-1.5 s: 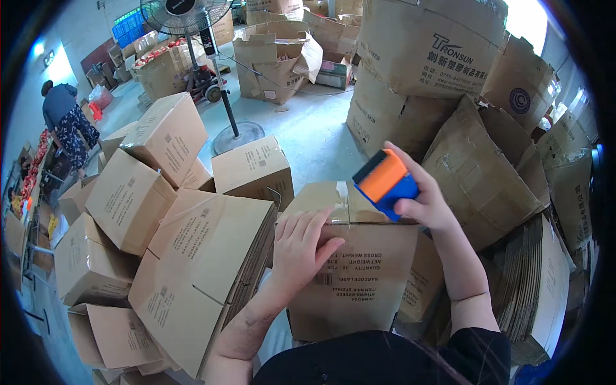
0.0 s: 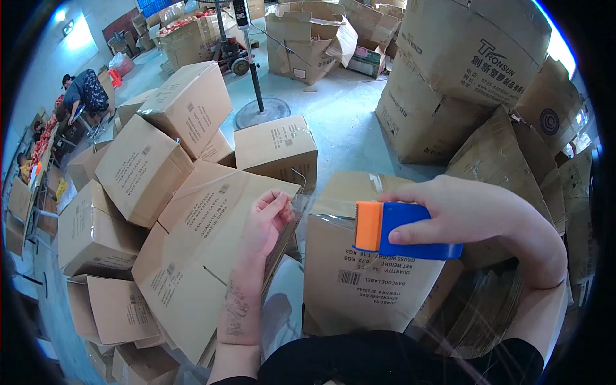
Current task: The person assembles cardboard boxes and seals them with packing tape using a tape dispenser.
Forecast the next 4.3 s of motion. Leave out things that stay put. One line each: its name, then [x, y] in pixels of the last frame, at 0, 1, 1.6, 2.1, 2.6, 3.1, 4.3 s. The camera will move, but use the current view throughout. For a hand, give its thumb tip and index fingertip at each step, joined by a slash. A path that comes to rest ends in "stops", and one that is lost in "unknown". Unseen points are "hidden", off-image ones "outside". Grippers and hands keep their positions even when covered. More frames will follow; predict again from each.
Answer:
blue and orange tape dispenser: [404, 231] [412, 237] [411, 237] [410, 236] [485, 239] [504, 238] [447, 217]
assembled cardboard box: [371, 260] [369, 256] [373, 258] [373, 258] [383, 249] [389, 251] [384, 253]
left hand: [282, 193]/[287, 198] [313, 197]/[320, 186] [303, 201]/[306, 197] [345, 216]/[322, 176] [329, 216]/[319, 181] [320, 215]/[322, 181] [322, 214]/[318, 180]
right hand: [391, 237]/[390, 203] [399, 244]/[396, 208] [397, 245]/[395, 205] [396, 247]/[395, 205] [487, 255]/[471, 212] [504, 247]/[492, 220] [430, 227]/[435, 204]

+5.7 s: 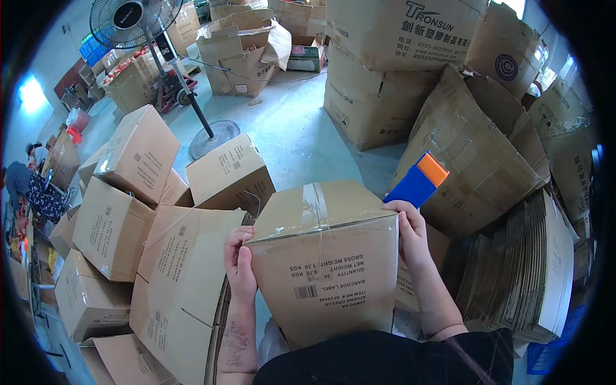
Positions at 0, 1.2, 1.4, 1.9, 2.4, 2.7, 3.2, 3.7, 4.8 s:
blue and orange tape dispenser: [417, 183] [402, 164] [407, 176] [391, 197] [398, 221] [395, 222] [463, 262] [532, 238] [554, 253]
assembled cardboard box: [325, 260] [325, 263] [323, 262] [316, 271] [312, 268] [304, 268] [273, 215] [310, 236] [438, 189]
left hand: [244, 247]/[248, 238] [253, 232]/[253, 229] [254, 230]/[260, 223] [339, 215]/[346, 190] [275, 230]/[271, 219] [230, 247]/[244, 242] [134, 234]/[152, 200] [173, 223]/[199, 203] [268, 166]/[240, 155]
right hand: [396, 211]/[385, 207] [380, 210]/[389, 212] [384, 206]/[390, 190] [374, 221]/[375, 209] [347, 256]/[368, 226] [343, 256]/[364, 225] [372, 323]/[400, 289] [496, 275]/[497, 277] [507, 265]/[523, 252]

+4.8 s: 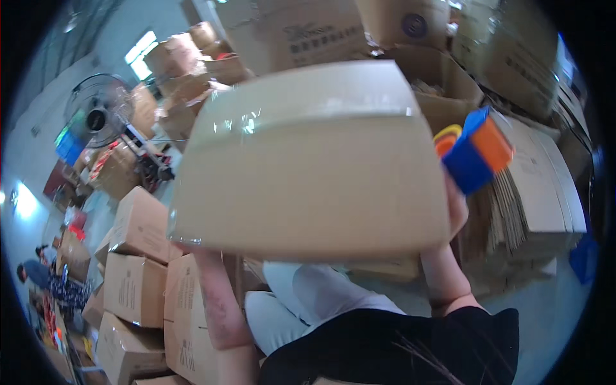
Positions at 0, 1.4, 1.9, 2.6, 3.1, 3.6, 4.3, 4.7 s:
blue and orange tape dispenser: [472, 150] [412, 264] [399, 285] [454, 248] [457, 238] [472, 232] [476, 229] [481, 233]
assembled cardboard box: [310, 164] [393, 192] stops
left hand: [214, 200]/[198, 201] [393, 222]/[402, 217] [373, 283]/[377, 278] [336, 244]/[335, 244] [349, 257]/[343, 253] [346, 256]/[340, 252] [347, 258]/[341, 255] [346, 249]/[337, 245]
right hand: [418, 190]/[427, 169] [414, 297]/[418, 272] [407, 314]/[397, 258] [457, 275]/[447, 232] [462, 265]/[451, 225] [474, 259]/[466, 219] [480, 251]/[473, 211] [486, 259]/[477, 216]

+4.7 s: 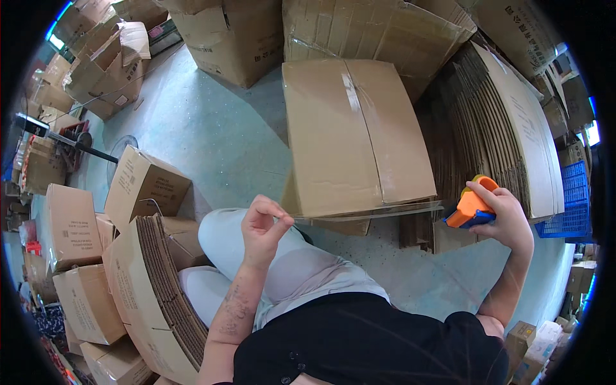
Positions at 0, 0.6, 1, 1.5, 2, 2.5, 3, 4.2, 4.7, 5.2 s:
blue and orange tape dispenser: [472, 204] [470, 200] [466, 188] [459, 193] [476, 219] [472, 196] [468, 190] [452, 191] [447, 192] [441, 191]
assembled cardboard box: [358, 138] [358, 138] [358, 138] [358, 138] [358, 138] [358, 138] [358, 138] [358, 138] [354, 133] [345, 132]
left hand: [292, 220]/[279, 217] [303, 213]/[284, 203] [304, 205]/[289, 191] [285, 213]/[275, 209] [272, 214]/[264, 219] [277, 210]/[270, 217] [277, 212]/[271, 217] [370, 192]/[378, 158] [396, 205]/[419, 186] [381, 206]/[407, 187]
right hand: [474, 236]/[470, 182] [475, 231]/[470, 179] [467, 218]/[464, 170] [463, 220]/[456, 175] [481, 240]/[466, 198] [469, 197]/[464, 183] [466, 190]/[458, 175] [452, 192]/[447, 175] [448, 181]/[450, 182] [439, 178]/[453, 181]

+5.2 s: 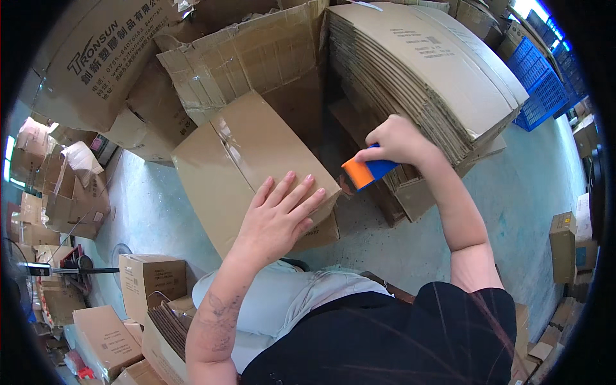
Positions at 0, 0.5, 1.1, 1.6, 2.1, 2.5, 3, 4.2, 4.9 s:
blue and orange tape dispenser: [370, 168] [360, 174] [386, 200] [348, 204] [354, 201] [356, 200] [358, 201] [359, 204] [376, 213]
left hand: [307, 220]/[320, 190] [311, 215]/[322, 187] [291, 226]/[279, 196] [285, 227]/[270, 205] [239, 265]/[228, 242] [244, 268]/[209, 254] [237, 253]/[243, 260] [261, 254]/[241, 254] [262, 271]/[239, 249]
right hand: [357, 160]/[380, 150] [335, 169]/[362, 162] [376, 183]/[368, 162] [331, 197]/[310, 156] [344, 189]/[313, 157] [347, 187]/[315, 156] [348, 188]/[318, 155] [351, 188]/[322, 153] [368, 197]/[351, 152]

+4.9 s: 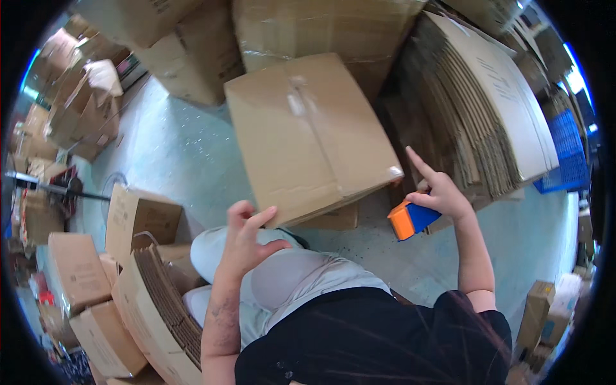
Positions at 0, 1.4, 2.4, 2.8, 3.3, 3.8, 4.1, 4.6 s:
blue and orange tape dispenser: [414, 216] [400, 195] [417, 209] outside [118, 363] [293, 163] [339, 148] [491, 65]
assembled cardboard box: [311, 140] [304, 140] [271, 113] [58, 282] [79, 347] [74, 345] stops
flattened printed cardboard box: [144, 322] [144, 322] [144, 322] [144, 322] [144, 322] [153, 355] [143, 335] [116, 324]
left hand: [284, 241]/[272, 210] [283, 227]/[273, 212] [202, 219]/[220, 173] [110, 376]/[96, 356] [112, 350]/[118, 350] [176, 371]/[178, 378] [180, 372]/[179, 375] [151, 317]/[152, 308]
right hand: [411, 198]/[409, 149] [388, 183]/[400, 172] [402, 148]/[384, 145] [105, 370]/[45, 312] [100, 382]/[89, 365] [308, 136]/[310, 139] [355, 146]/[359, 129] [494, 80]/[503, 62]

